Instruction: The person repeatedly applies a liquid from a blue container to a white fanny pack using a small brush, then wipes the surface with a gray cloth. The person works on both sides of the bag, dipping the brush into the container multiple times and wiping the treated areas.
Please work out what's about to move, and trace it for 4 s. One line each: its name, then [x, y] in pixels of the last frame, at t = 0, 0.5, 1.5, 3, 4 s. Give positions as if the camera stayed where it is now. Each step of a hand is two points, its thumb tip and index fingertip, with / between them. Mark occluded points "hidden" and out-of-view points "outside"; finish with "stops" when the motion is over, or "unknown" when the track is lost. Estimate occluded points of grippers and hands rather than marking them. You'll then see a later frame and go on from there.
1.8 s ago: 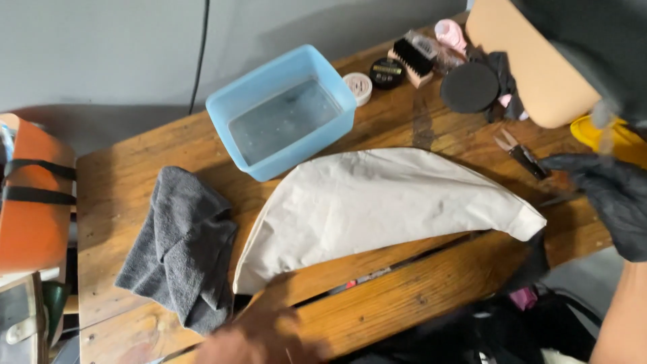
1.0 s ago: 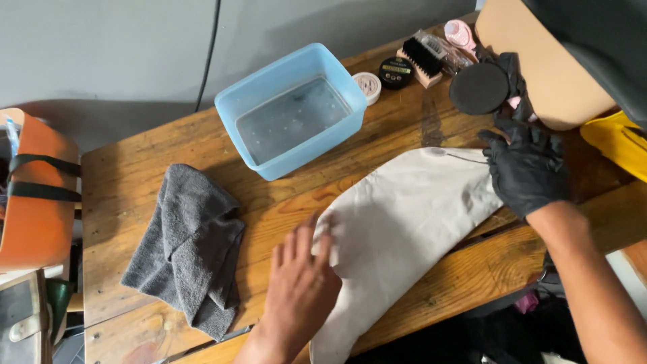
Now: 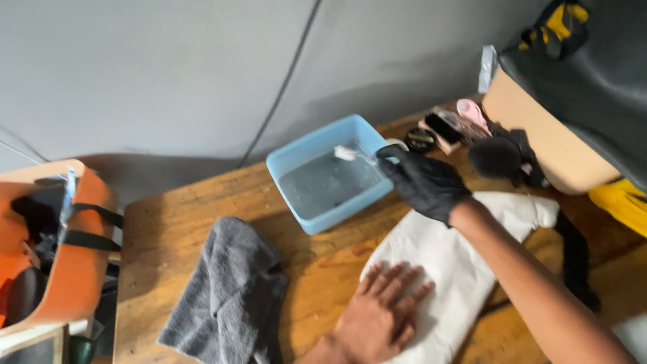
small clear toothbrush: [362, 157] [327, 174] [339, 169] [457, 231] [431, 230]
left hand: [413, 323]/[430, 284] [412, 320]/[426, 283] [418, 312]/[431, 276] [413, 331]/[422, 265] [408, 338]/[419, 267]
right hand: [384, 166]/[383, 160] [337, 176]/[328, 171] [346, 170]/[335, 168] [454, 251]/[447, 229] [446, 247]/[440, 229]

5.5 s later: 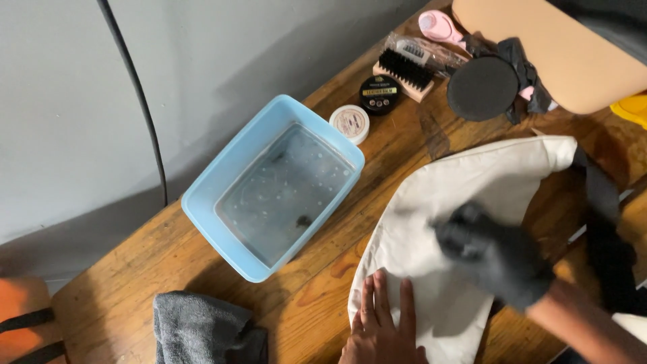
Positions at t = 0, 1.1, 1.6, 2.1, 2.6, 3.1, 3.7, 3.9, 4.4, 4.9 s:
white fanny pack: [447, 233] [456, 249] [455, 253] [435, 253] [438, 270] [442, 255] stops
small clear toothbrush: [429, 227] [454, 200] [288, 164] [333, 180] [350, 173] [446, 259] [447, 211] [433, 245] [404, 257] [400, 253]
left hand: [422, 347]/[406, 279] [423, 319]/[415, 281] [411, 324]/[422, 294] [429, 319]/[411, 286] [436, 334]/[418, 293] [420, 335]/[412, 292] [424, 329]/[409, 289] [426, 328]/[409, 291] [421, 329]/[408, 289] [417, 329]/[407, 288]
right hand: [443, 243]/[431, 221] [460, 215]/[446, 200] [305, 166]/[305, 165] [361, 194]/[340, 169] [383, 195]/[365, 176] [477, 273]/[460, 253] [463, 244]/[447, 224] [448, 261]/[434, 238] [427, 267]/[414, 247] [423, 271]/[410, 248]

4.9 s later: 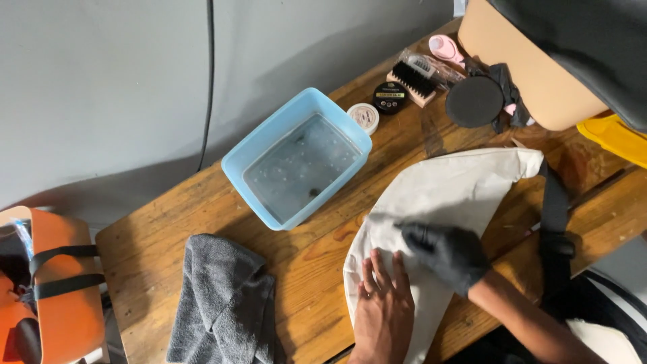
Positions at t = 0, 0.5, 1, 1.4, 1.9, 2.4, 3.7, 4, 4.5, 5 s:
small clear toothbrush: [392, 224] [343, 153] [321, 142] [426, 211] [404, 209] [407, 199] [399, 212] [405, 205] [386, 237] [391, 187]
left hand: [398, 287]/[394, 254] [394, 288]/[394, 255] [395, 289]/[393, 255] [385, 285]/[383, 254] [396, 284]/[385, 254] [394, 282]/[385, 254] stops
right hand: [409, 240]/[400, 221] [367, 176]/[354, 155] [343, 151]/[337, 145] [429, 230]/[422, 208] [418, 232]/[409, 215] [415, 231]/[410, 213] [409, 245]/[402, 220] [411, 239]/[405, 215] [400, 255]/[394, 230] [406, 203]/[398, 185]

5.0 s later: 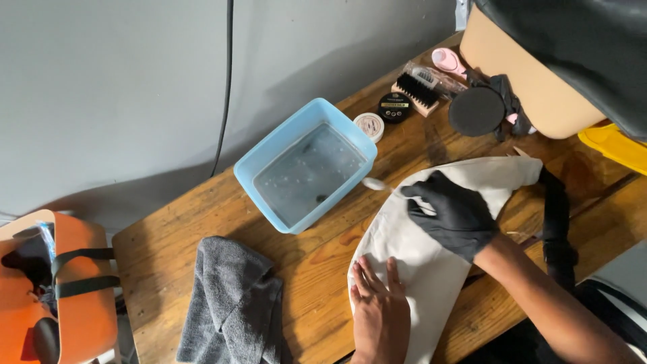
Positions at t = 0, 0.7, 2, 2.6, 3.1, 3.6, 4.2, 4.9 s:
small clear toothbrush: [394, 192] [322, 147] [416, 204] [450, 190] [433, 201] [465, 193] [464, 186] [303, 153]
left hand: [395, 285]/[388, 259] [388, 290]/[388, 258] [387, 291]/[387, 259] [388, 290]/[387, 258] [390, 289]/[388, 259] [390, 289]/[387, 258] [383, 291]/[386, 258] [384, 286]/[388, 258]
right hand: [409, 208]/[401, 191] [340, 156]/[338, 150] [425, 209]/[424, 199] [447, 201]/[447, 197] [443, 202]/[443, 198] [481, 189]/[488, 195] [471, 192]/[469, 189] [313, 152]/[313, 147]

